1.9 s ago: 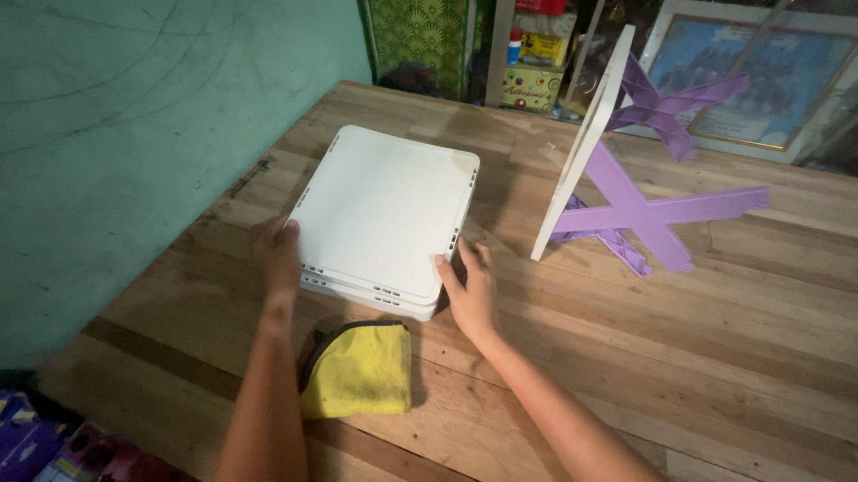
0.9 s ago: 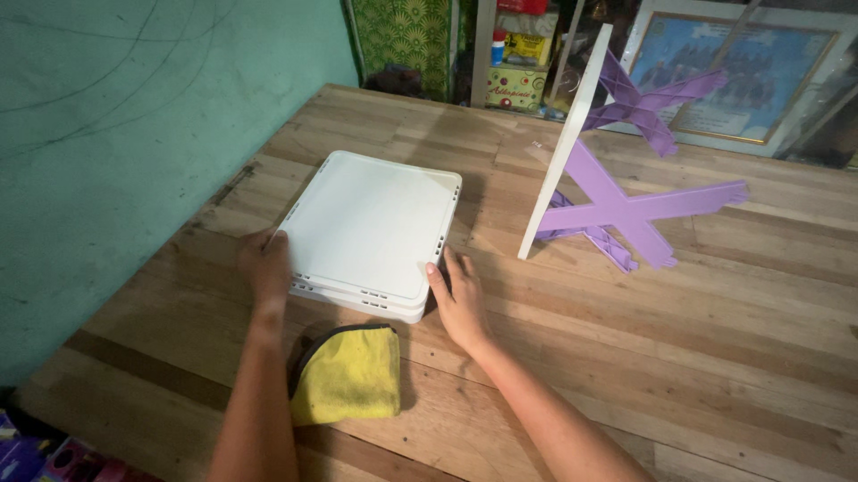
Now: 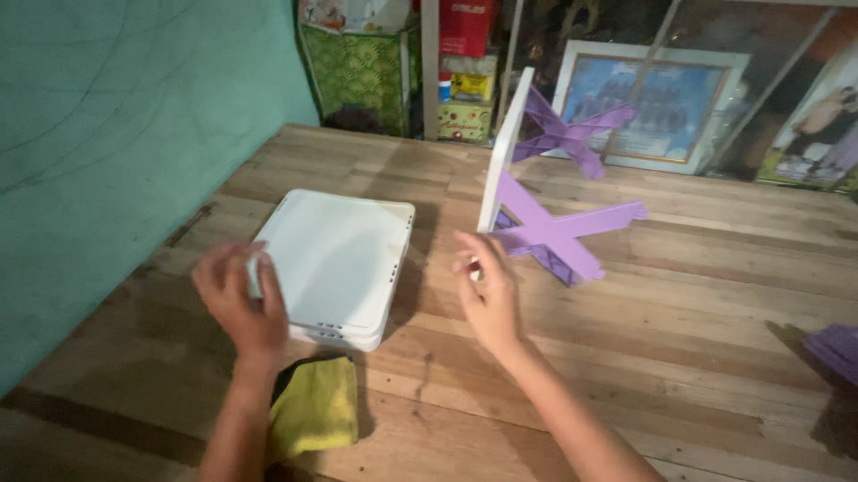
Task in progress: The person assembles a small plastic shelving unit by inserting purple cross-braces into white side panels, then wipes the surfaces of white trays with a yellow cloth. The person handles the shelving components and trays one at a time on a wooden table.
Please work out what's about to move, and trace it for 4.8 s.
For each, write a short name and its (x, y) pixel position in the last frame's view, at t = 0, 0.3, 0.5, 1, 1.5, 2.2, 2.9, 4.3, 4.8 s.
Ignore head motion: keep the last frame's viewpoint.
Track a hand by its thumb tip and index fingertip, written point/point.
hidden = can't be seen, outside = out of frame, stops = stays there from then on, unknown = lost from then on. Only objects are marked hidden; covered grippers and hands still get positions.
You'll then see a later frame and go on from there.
white plastic tray panel: (504, 158) (504, 158) (523, 151) (546, 174) (557, 180) (560, 182) (566, 187) (586, 187) (610, 168)
purple cross-brace: (552, 232) (552, 232) (577, 231) (617, 265) (619, 278) (622, 286) (639, 289) (668, 245) (710, 189)
purple cross-brace: (534, 252) hidden hidden hidden hidden hidden hidden hidden (624, 331)
purple cross-brace: (564, 135) (564, 135) (584, 132) (600, 157) (619, 165) (628, 170) (624, 175) (659, 174) hidden
left hand: (268, 255)/(263, 247) (459, 273)/(457, 243) (524, 242)/(498, 205) (540, 261)/(531, 246) (541, 268)/(534, 256) (542, 271)/(533, 255) (554, 279)/(544, 276) (547, 271)/(550, 236) (569, 258)/(566, 221)
right hand: (458, 268)/(460, 235) (537, 232)/(561, 185) (551, 234)/(568, 197) (554, 235)/(570, 215) (551, 235)/(559, 233) (548, 242)/(557, 242) (556, 235)/(566, 247) (550, 276)/(588, 229) (576, 243)/(617, 183)

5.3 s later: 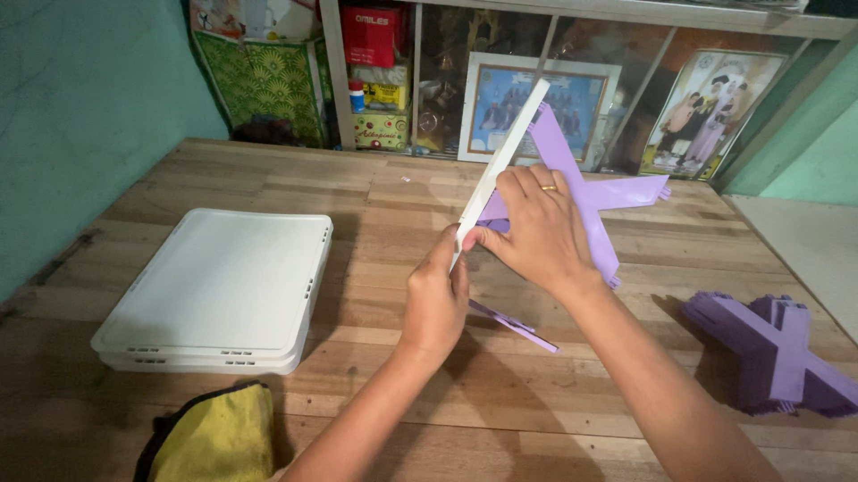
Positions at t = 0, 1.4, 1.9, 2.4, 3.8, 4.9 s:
white plastic tray panel: (497, 171) (494, 172) (491, 172) (478, 181) stops
purple cross-brace: (579, 195) (607, 323) (608, 344) (605, 341) (807, 357) (815, 353)
purple cross-brace: (511, 324) (514, 297) (515, 268) (507, 258) stops
left hand: (460, 258)/(459, 222) (474, 257)/(464, 244) (484, 235)/(467, 210) (486, 252)/(455, 226) (837, 417)/(812, 367) (603, 309)/(604, 284)
right hand: (465, 241)/(500, 190) (580, 305)/(581, 255) (581, 323)/(586, 289) (638, 367)/(645, 338) (845, 389)/(852, 375) (796, 348)/(806, 323)

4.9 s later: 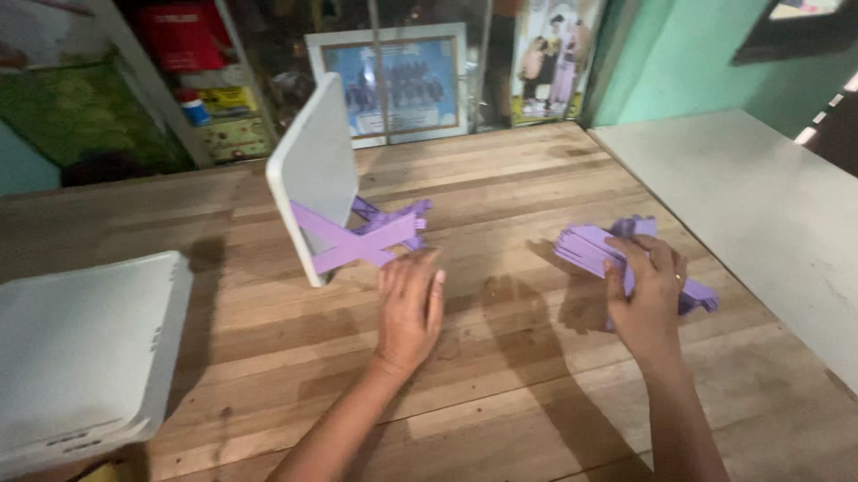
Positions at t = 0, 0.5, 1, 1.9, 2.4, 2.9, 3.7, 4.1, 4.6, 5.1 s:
white plastic tray panel: (318, 174) (314, 167) (324, 165) (316, 170) (339, 170) (335, 171) (339, 167) (333, 170) (341, 166) (320, 163)
purple cross-brace: (359, 245) (359, 245) (375, 245) (385, 249) (387, 242) (398, 233) (403, 211) (401, 207) (413, 196) (411, 214)
left hand: (439, 276)/(435, 252) (304, 248)/(266, 227) (315, 253)/(307, 237) (318, 254)/(311, 246) (336, 276)/(321, 244) (329, 269)/(315, 240) (326, 270)/(321, 268) (318, 267)/(305, 242) (323, 267)/(313, 244) (323, 265)/(313, 246)
right hand: (609, 265)/(611, 241) (368, 281)/(361, 244) (273, 220)/(297, 209) (278, 237)/(300, 237) (308, 228)/(325, 198) (302, 277)/(324, 238) (291, 264)/(316, 233) (301, 271)/(315, 221) (305, 268)/(322, 221) (299, 265)/(317, 228)

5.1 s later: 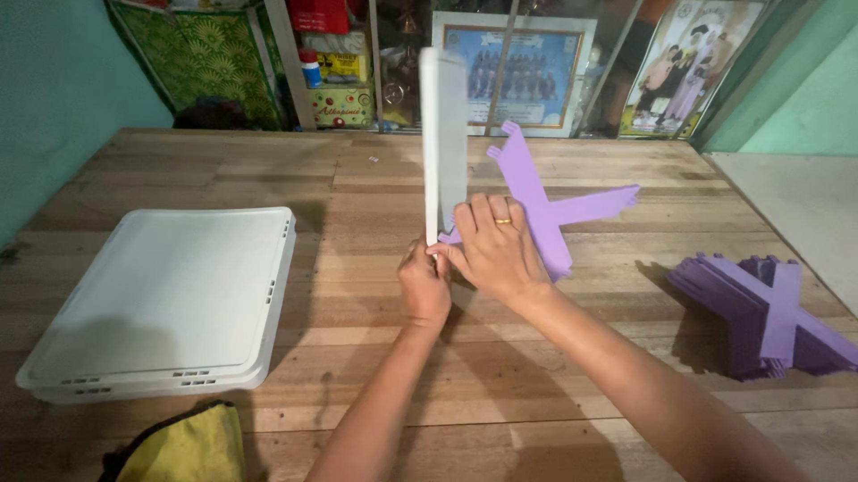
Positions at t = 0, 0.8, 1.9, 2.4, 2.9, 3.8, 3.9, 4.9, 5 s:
white plastic tray panel: (442, 147) (463, 164) (463, 171) (464, 178) (464, 178) (464, 178) (464, 178) (450, 179) (448, 176)
purple cross-brace: (540, 214) (543, 299) (558, 313) (639, 268) (802, 272) (804, 311) (808, 313) (785, 309) (785, 309)
purple cross-brace: hidden (494, 228) (506, 229) (511, 234) (511, 234) (511, 234) (511, 234) (495, 236) (494, 233)
left hand: (440, 252)/(434, 231) (451, 260)/(442, 247) (494, 272)/(473, 247) (624, 333)/(601, 286) (774, 336)/(754, 290) (809, 375)/(775, 327) (793, 370)/(759, 320) (451, 289)/(413, 258) (445, 293)/(408, 263)
right hand: (435, 249)/(461, 215) (474, 296)/(485, 274) (593, 334)/(586, 299) (661, 305)/(676, 278) (820, 317)/(845, 294) (828, 338)/(843, 321) (832, 337)/(851, 317) (531, 273)/(542, 242) (523, 273)/(537, 242)

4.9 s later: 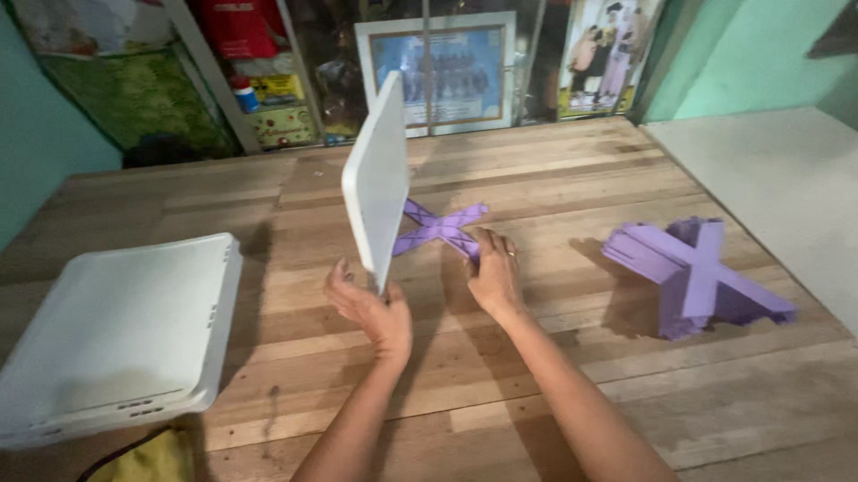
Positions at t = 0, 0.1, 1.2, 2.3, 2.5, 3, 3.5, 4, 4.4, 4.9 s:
white plastic tray panel: (379, 181) (382, 178) (365, 144) (369, 164) (374, 162) (395, 161) (380, 156) (379, 158) (392, 161) (373, 159)
purple cross-brace: (440, 229) (440, 226) (438, 243) (438, 250) (441, 250) (455, 254) (447, 250) (448, 248) (452, 252) (450, 243)
left hand: (390, 286)/(345, 262) (390, 291)/(347, 267) (367, 247)/(349, 231) (373, 250)/(358, 228) (376, 253)/(365, 238) (388, 259)/(375, 242) (380, 258)/(365, 240) (380, 264)/(363, 242) (373, 263)/(371, 258) (369, 262)/(366, 259)
right hand: (472, 261)/(478, 230) (467, 262)/(475, 231) (464, 248)/(469, 244) (464, 236)/(469, 230) (464, 228)/(477, 202) (374, 237)/(383, 223) (356, 238)/(371, 232) (354, 238)/(373, 232) (385, 243)/(398, 213) (391, 291)/(388, 254)

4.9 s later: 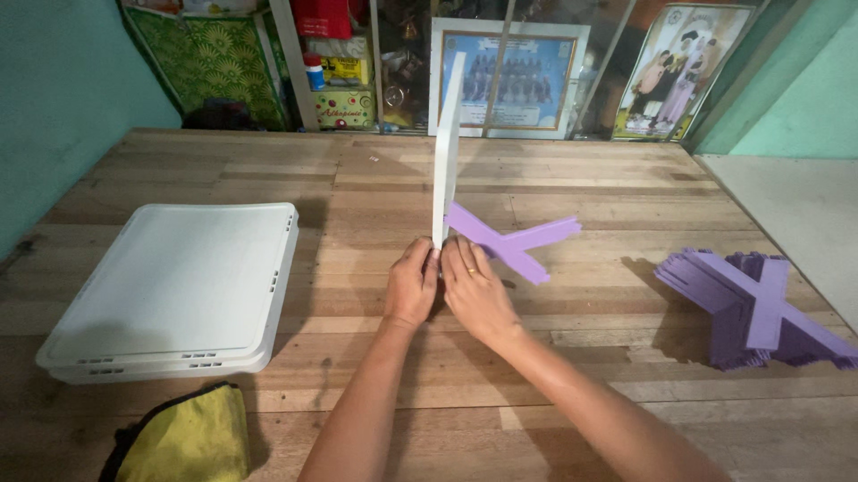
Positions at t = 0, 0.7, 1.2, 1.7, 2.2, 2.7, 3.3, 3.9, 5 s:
white plastic tray panel: (448, 151) (449, 149) (455, 151) (458, 149) (465, 154) (447, 151) (438, 156) (394, 181) (415, 222)
purple cross-brace: (505, 245) (505, 241) (508, 240) (524, 227) (539, 221) (522, 216) (545, 222) (559, 253) (587, 300)
left hand: (437, 251)/(433, 248) (427, 252)/(426, 244) (427, 252)/(427, 240) (434, 231)/(435, 232) (438, 231)/(438, 235) (431, 232)/(433, 235) (423, 234)/(426, 238) (416, 241)/(388, 228) (423, 263)/(367, 262)
right hand: (451, 284)/(454, 246) (439, 263)/(441, 251) (441, 262)/(445, 249) (452, 268)/(459, 240) (458, 269)/(464, 248) (458, 286)/(446, 245) (462, 179)/(484, 183) (520, 228)/(542, 202) (567, 277)/(609, 233)

